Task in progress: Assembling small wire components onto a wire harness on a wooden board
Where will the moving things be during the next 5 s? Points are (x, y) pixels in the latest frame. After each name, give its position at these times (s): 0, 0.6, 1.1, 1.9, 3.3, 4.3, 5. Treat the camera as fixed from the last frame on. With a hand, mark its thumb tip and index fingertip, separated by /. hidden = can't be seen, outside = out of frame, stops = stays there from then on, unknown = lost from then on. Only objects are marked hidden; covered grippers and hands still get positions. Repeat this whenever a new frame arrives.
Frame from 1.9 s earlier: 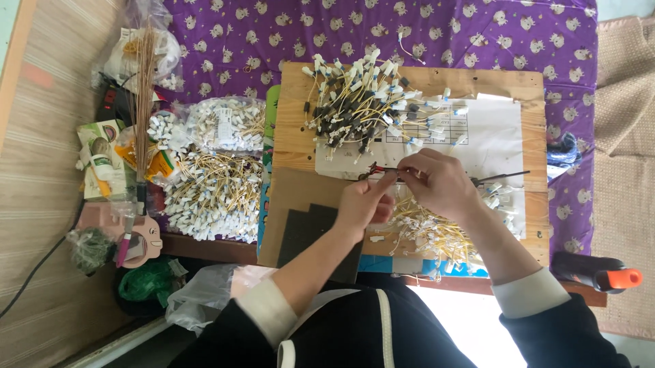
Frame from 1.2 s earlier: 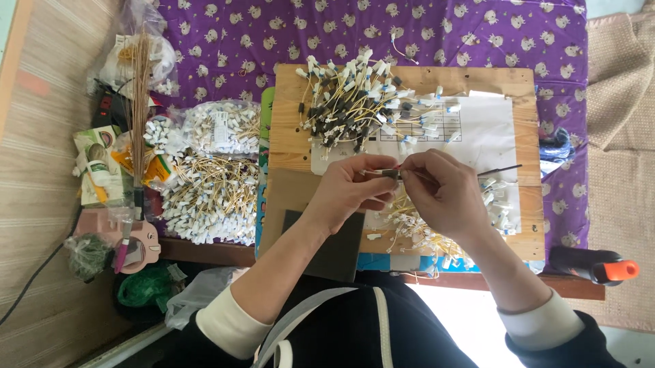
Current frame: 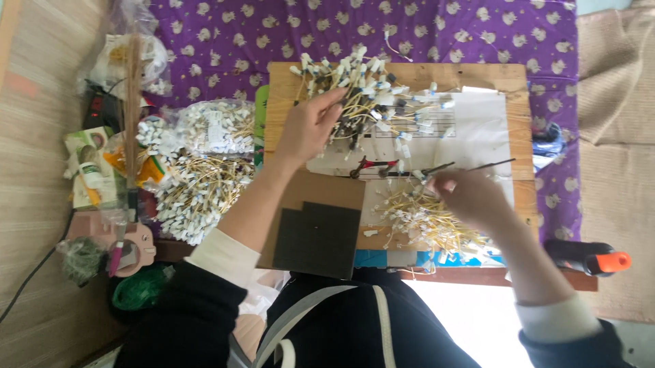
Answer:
yellow wire with white connectors: (427, 181) (383, 166) (380, 162) (383, 163) (372, 180) hidden hidden
yellow wire with white connectors: hidden hidden hidden hidden hidden (408, 169) (393, 163)
left hand: (345, 109)/(350, 92) (293, 233)/(284, 223) (294, 231)/(279, 223) (380, 168)/(373, 176) (390, 187)/(398, 164) (308, 218)/(301, 215) (302, 225)/(289, 204)
right hand: (434, 187)/(430, 188) (390, 167)/(382, 163) (384, 161)/(381, 159) (390, 165)/(384, 161) (397, 178)/(392, 185) (419, 166)/(415, 161) (403, 162)/(399, 159)

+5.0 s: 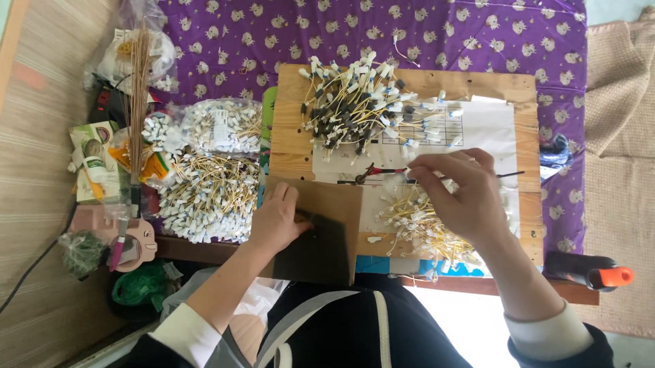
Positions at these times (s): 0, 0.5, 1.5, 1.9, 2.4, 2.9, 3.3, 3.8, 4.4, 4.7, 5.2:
yellow wire with white connectors: (405, 171) (410, 169) (395, 170) (392, 170) (394, 166) (399, 177) (396, 186) (402, 189) hidden hidden hidden
small black foam piece: (305, 216) (309, 207) (388, 180) (385, 176) (390, 172) (400, 182) (402, 181) hidden hidden hidden hidden
yellow wire with white connectors: hidden hidden hidden hidden hidden hidden hidden hidden (427, 193) (401, 179) (379, 171)
left hand: (307, 227)/(295, 206) (318, 215)/(300, 207) (390, 189)/(382, 194) (389, 180)/(380, 188) (389, 190)/(387, 213) (400, 189)/(404, 167) (383, 155)/(399, 148) (407, 198)/(418, 183) (330, 221)/(329, 206) (331, 225)/(324, 214) (343, 209)/(333, 204)
right hand: (415, 171)/(411, 167) (422, 166)/(411, 156) (405, 177)/(396, 166) (405, 175)/(394, 168) (401, 167)/(397, 162) (419, 177)/(416, 175) (415, 187)/(415, 188) (411, 190)/(399, 200) (433, 200)/(426, 204) (408, 185)/(403, 183) (380, 170)/(380, 169)

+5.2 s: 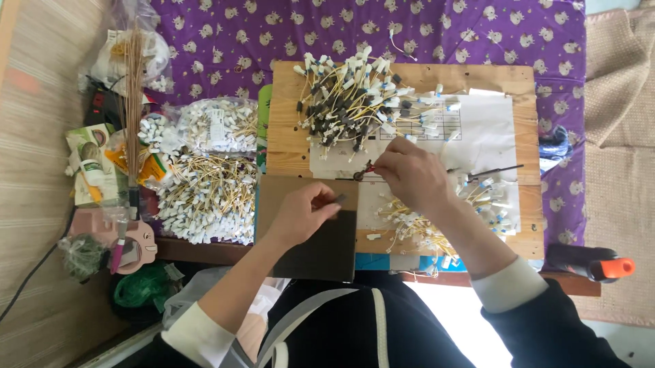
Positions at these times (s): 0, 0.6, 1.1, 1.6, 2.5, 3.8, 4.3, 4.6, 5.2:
yellow wire with white connectors: (377, 170) (391, 167) (392, 167) (394, 178) (381, 185) hidden hidden hidden hidden
small black foam piece: (339, 199) (387, 172) (385, 172) (392, 172) (390, 184) hidden hidden hidden hidden
left hand: (341, 209)/(331, 203) (388, 177)/(382, 182) (384, 176)/(377, 191) (383, 163)/(400, 170) (396, 193)/(408, 167) (310, 233)/(297, 234) (383, 197)/(372, 195) (388, 184)/(379, 187) (391, 173)/(379, 186)
right hand: (377, 168)/(378, 167) (398, 170)/(389, 163) (402, 166)/(397, 164) (408, 176)/(403, 176) (408, 184)/(402, 187) (387, 168)/(384, 167) (398, 171)/(391, 162) stops

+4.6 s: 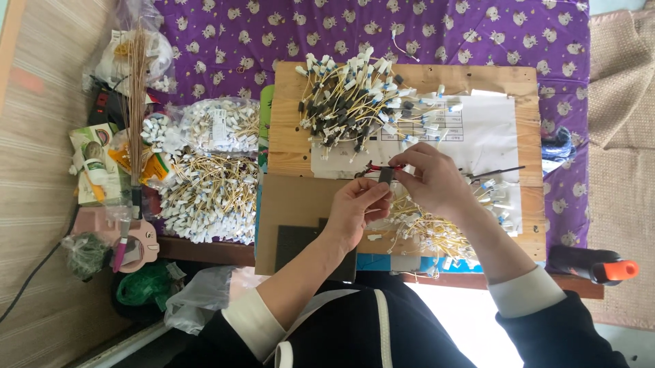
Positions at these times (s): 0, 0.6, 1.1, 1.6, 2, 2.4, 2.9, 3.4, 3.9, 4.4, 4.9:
yellow wire with white connectors: (392, 168) (391, 169) (391, 169) (392, 171) (393, 180) (378, 184) (383, 187) hidden hidden hidden hidden
left hand: (389, 185)/(380, 189) (392, 174)/(381, 187) (373, 164)/(399, 177) (359, 152)/(391, 173) (392, 190)/(394, 170) (373, 171)/(382, 159) (381, 189)/(391, 185) (344, 150)/(350, 137) (362, 178)/(363, 174) (360, 173)/(363, 161) (360, 171)/(363, 167)
right hand: (401, 171)/(392, 165) (403, 176)/(395, 165) (406, 169)/(399, 166) (415, 177)/(408, 171) (407, 182)/(404, 181) (404, 191)/(397, 186) (389, 184)/(381, 192) (370, 181)/(368, 164) (368, 176)/(363, 166) (367, 176)/(369, 167) (364, 175)/(365, 163)

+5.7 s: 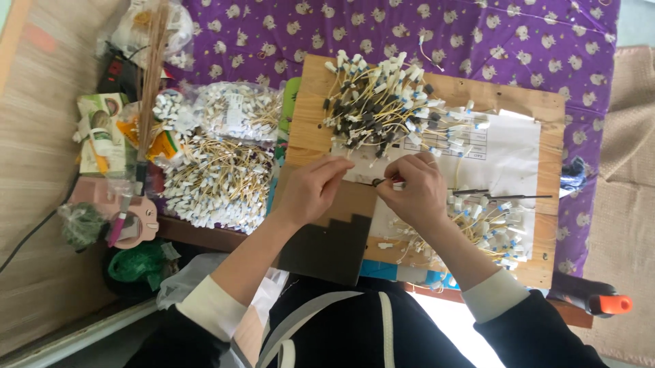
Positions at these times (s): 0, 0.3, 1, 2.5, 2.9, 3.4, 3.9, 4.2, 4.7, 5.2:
yellow wire with white connectors: hidden hidden hidden (429, 184) (423, 182) (424, 182) (429, 182) (436, 192) (434, 204) (439, 214)
small black foam piece: hidden hidden hidden (357, 216) (388, 205) (417, 187) (423, 189) (436, 182) (438, 206) (443, 217)
left hand: (345, 171)/(356, 166) (314, 197)/(320, 192) (309, 273)/(301, 225) (363, 228)/(350, 219) (389, 218)/(387, 206) (421, 191)/(416, 190) (410, 187)/(403, 205) (409, 168)/(436, 192) (445, 215)/(434, 181) (442, 229)/(450, 190)
right hand: (390, 182)/(388, 179) (384, 184)/(388, 167) (452, 179)/(450, 149) (434, 185)/(432, 182) (432, 188)/(428, 180) (437, 189)/(430, 181) (440, 181)/(436, 181) (449, 195)/(446, 196) (455, 214)/(453, 212) (457, 222)/(451, 223)

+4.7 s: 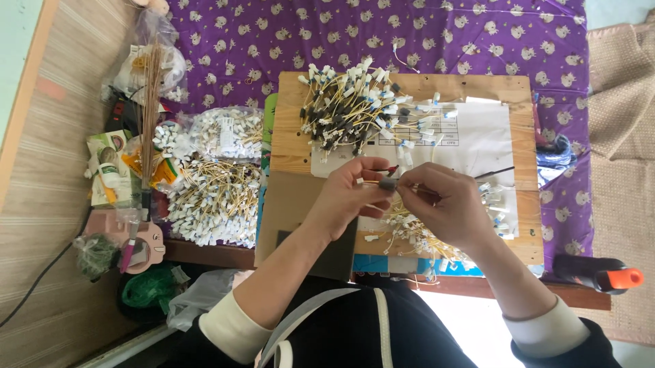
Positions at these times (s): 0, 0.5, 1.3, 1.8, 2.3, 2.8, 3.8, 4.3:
yellow wire with white connectors: hidden hidden hidden (396, 168) (375, 169) (384, 166) (386, 168) (383, 177)
small black foam piece: hidden hidden hidden hidden hidden (326, 208) (381, 173) (381, 169)
left hand: (394, 191)/(386, 163) (386, 200)/(391, 166) (306, 205)/(310, 198) (307, 234)/(300, 236) (305, 234)/(301, 232) (331, 219)/(319, 212) (385, 170)/(375, 181) (358, 145)/(388, 163)
right hand: (402, 188)/(400, 186) (405, 196)/(400, 197) (398, 203)/(394, 202) (397, 177)/(395, 171) (378, 171)/(376, 169) (393, 171)/(390, 165) (394, 167)/(389, 167) (398, 173)/(392, 174)

